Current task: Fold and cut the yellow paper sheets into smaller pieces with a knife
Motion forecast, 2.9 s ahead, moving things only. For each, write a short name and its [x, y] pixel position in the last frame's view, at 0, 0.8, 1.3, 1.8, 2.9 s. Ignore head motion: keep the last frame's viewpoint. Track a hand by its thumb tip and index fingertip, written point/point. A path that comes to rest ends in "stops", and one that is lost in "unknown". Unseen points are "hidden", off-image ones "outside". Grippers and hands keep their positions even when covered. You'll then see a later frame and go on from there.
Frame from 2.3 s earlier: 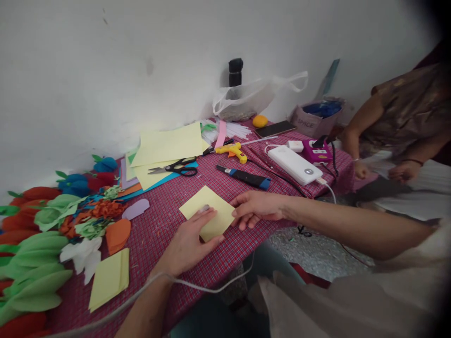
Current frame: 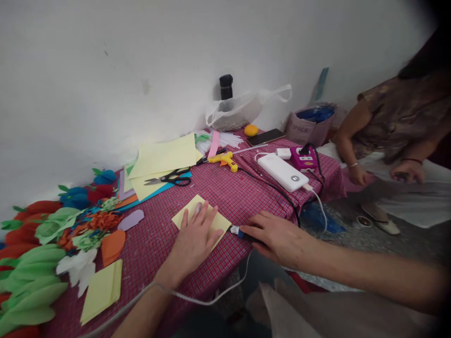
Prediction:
blue and black utility knife: [247, 234] [252, 230] [245, 227] [246, 224] [238, 222]
right hand: [256, 243]/[240, 231] [259, 239]/[244, 227] [253, 234]/[239, 225] [254, 232]/[239, 223] [244, 228]/[232, 219]

